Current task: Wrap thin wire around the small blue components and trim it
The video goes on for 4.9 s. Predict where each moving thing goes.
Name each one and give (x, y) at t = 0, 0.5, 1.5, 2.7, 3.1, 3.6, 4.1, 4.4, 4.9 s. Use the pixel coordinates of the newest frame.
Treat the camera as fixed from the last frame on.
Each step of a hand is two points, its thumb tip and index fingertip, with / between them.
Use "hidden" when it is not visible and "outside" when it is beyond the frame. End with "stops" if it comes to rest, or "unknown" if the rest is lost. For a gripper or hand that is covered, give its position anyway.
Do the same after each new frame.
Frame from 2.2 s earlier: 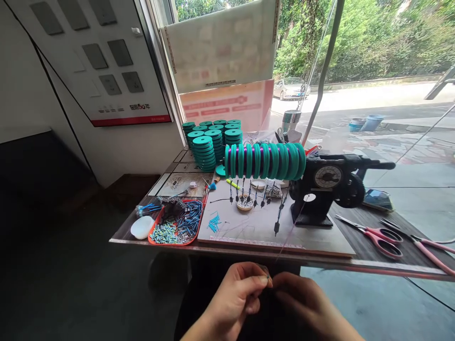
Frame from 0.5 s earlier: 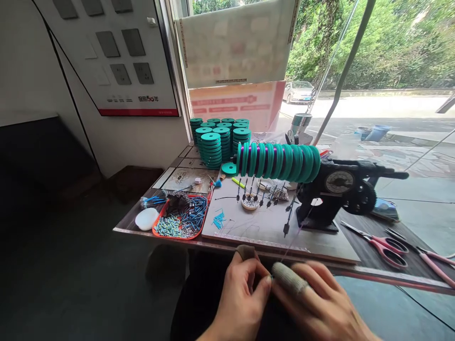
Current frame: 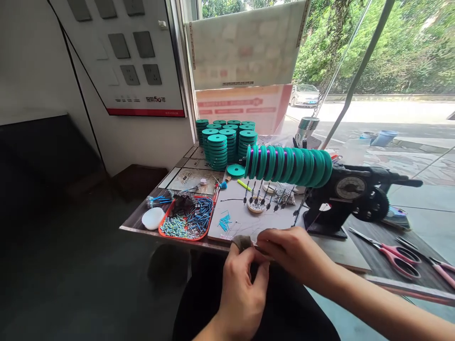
small blue component: hidden hidden (287, 281) hidden hidden hidden hidden (275, 275) (283, 285)
thin purple wire with black weight: (295, 220) (302, 213) (304, 248) (299, 242) (301, 209) (301, 217) (298, 235) (296, 243) (300, 250)
left hand: (266, 261)/(274, 267) (269, 268)/(283, 262) (287, 286)/(279, 279) (271, 272)/(277, 284) (253, 261)/(261, 262) (259, 263)/(266, 270) (276, 274)/(272, 280) (276, 280)/(268, 272) (284, 288)/(276, 282)
right hand: (258, 240)/(263, 257) (258, 238)/(260, 250) (311, 319)/(288, 307) (279, 301)/(282, 314) (247, 237)/(249, 239) (253, 245)/(246, 245) (280, 270)/(274, 278) (295, 282)/(278, 282) (285, 289)/(285, 302)

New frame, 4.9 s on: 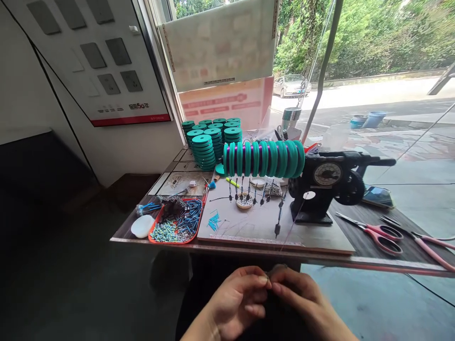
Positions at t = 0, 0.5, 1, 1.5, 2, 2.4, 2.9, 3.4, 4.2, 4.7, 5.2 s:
small blue component: (269, 280) (264, 278) (259, 275) (254, 272) (252, 272) (251, 272) (252, 273) (252, 273) (248, 268) (248, 270) (249, 272)
thin purple wire with black weight: (284, 244) (278, 235) (279, 208) (275, 240) (276, 224) (273, 239) (275, 227) (274, 240) (271, 240) (270, 242) (274, 217)
left hand: (268, 283)/(262, 278) (249, 276)/(257, 275) (247, 268)/(251, 271) (255, 275)/(251, 278) (241, 266)/(249, 272) (251, 273)/(245, 270) (239, 273)/(253, 271) (250, 275)/(245, 272) (247, 271)/(240, 267) (243, 273)/(253, 277) (246, 271)/(247, 276)
right hand: (271, 284)/(273, 297) (256, 286)/(259, 303) (237, 242)/(232, 244) (267, 311)/(258, 315) (226, 247)/(223, 249) (263, 298)/(249, 297) (219, 248)/(222, 255) (261, 302)/(249, 301) (260, 284)/(244, 287) (247, 298)/(255, 316) (234, 253)/(230, 255)

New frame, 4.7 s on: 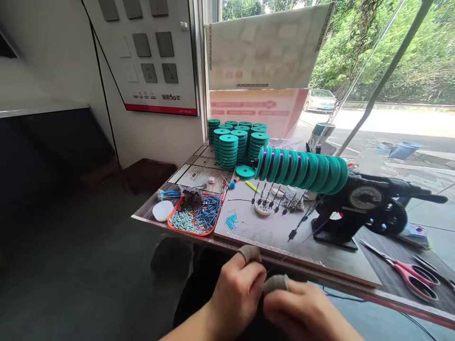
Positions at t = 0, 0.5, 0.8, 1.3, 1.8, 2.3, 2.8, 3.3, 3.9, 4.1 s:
small blue component: (267, 270) (268, 272) (268, 274) (270, 275) (272, 277) (275, 279) (276, 285) (275, 283) (275, 279) (274, 278)
thin purple wire with black weight: (295, 248) (304, 224) (296, 246) (298, 250) (303, 234) (302, 250) (299, 254) (302, 241) (304, 227) (297, 251)
left hand: (261, 272)/(271, 279) (266, 270)/(267, 276) (269, 279)/(260, 273) (264, 277)/(273, 287) (261, 271)/(272, 275) (272, 282)/(266, 274) (278, 289)/(271, 285) (259, 278)/(271, 271) (266, 273)/(271, 281) (273, 281)/(266, 273)
right hand: (270, 296)/(273, 316) (261, 249)/(256, 251) (286, 301)/(266, 296) (271, 313)/(279, 329) (245, 250)/(248, 254) (296, 310)/(270, 297) (275, 290)/(274, 298) (267, 272)/(269, 281) (259, 250)/(254, 248) (303, 303)/(277, 291)

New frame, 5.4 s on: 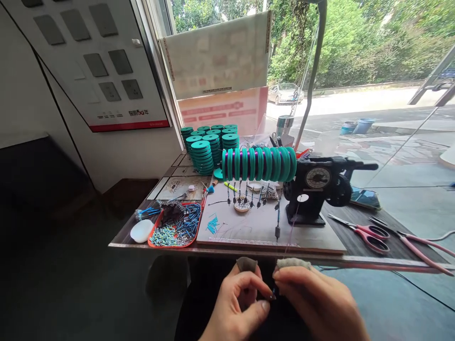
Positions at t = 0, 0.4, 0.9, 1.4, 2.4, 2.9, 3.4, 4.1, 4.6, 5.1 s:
small blue component: (274, 295) (275, 297) (274, 294) (273, 293) (269, 290) (267, 289) (267, 286) (269, 281) (268, 283) hidden
thin purple wire with black weight: (287, 248) (287, 251) (287, 251) (286, 249) (283, 247) (283, 248) (283, 247) (281, 243) (280, 241) (227, 246)
left hand: (275, 305)/(275, 304) (277, 300)/(275, 299) (277, 298)/(276, 301) (276, 300)/(272, 298) (270, 296)/(264, 290) (271, 294)/(265, 294) (273, 293)/(266, 295) (275, 277)/(270, 290) (271, 274)/(267, 288) (216, 265)/(205, 276)
right hand: (284, 286)/(278, 286) (301, 308)/(281, 291) (295, 312)/(270, 301) (277, 285)/(274, 292) (264, 287)/(268, 301) (270, 308)/(261, 305) (291, 272)/(285, 279) (285, 278)/(280, 281) (291, 282)/(275, 272) (245, 280)/(235, 282)

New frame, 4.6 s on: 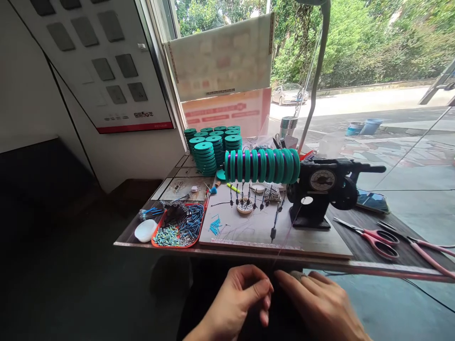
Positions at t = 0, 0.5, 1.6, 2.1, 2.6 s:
thin purple wire with black weight: (284, 243) (230, 247) (289, 246) (295, 243) (296, 241)
left hand: (274, 276)/(270, 291) (219, 266)/(208, 277) (244, 277)/(246, 280) (246, 271)/(252, 274) (247, 275)/(250, 278)
right hand: (294, 285)/(278, 275) (247, 282)/(238, 284) (283, 285)/(273, 291) (273, 277)/(265, 274) (269, 303)/(255, 294)

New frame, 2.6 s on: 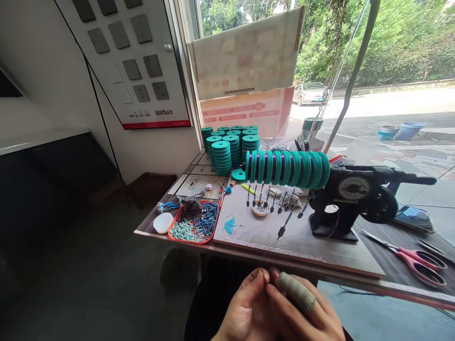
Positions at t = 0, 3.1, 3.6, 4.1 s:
pink-handled pliers: (441, 254) hidden outside (437, 259)
thin purple wire with black weight: (320, 248) (286, 251) hidden hidden
left hand: (264, 276)/(266, 280) (287, 333)/(261, 337) unknown

